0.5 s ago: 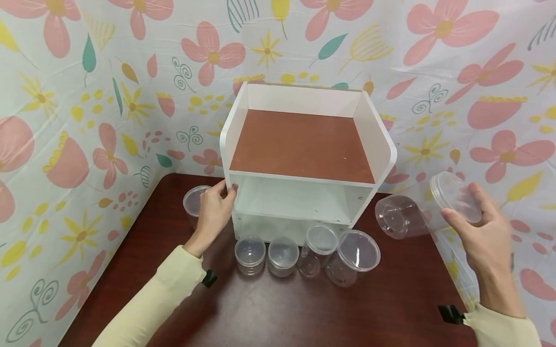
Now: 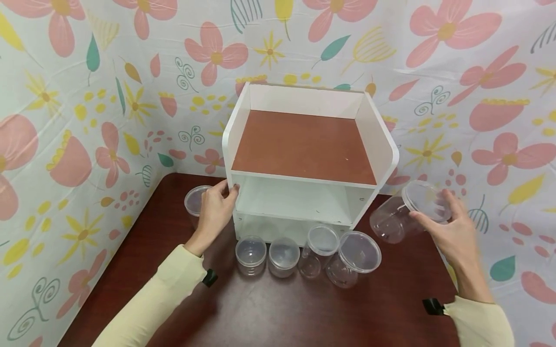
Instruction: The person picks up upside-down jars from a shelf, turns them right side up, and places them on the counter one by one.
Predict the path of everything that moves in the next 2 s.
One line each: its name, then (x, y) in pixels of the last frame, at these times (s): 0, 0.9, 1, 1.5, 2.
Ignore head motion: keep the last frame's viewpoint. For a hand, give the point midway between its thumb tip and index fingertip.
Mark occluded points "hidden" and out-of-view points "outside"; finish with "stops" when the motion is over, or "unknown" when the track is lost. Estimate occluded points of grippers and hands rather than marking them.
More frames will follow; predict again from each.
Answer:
tall clear plastic jar with lid: (408, 211) (391, 220) (391, 220) (388, 221) (384, 224)
right hand: (439, 200) (415, 210) (414, 210) (408, 213) (403, 215)

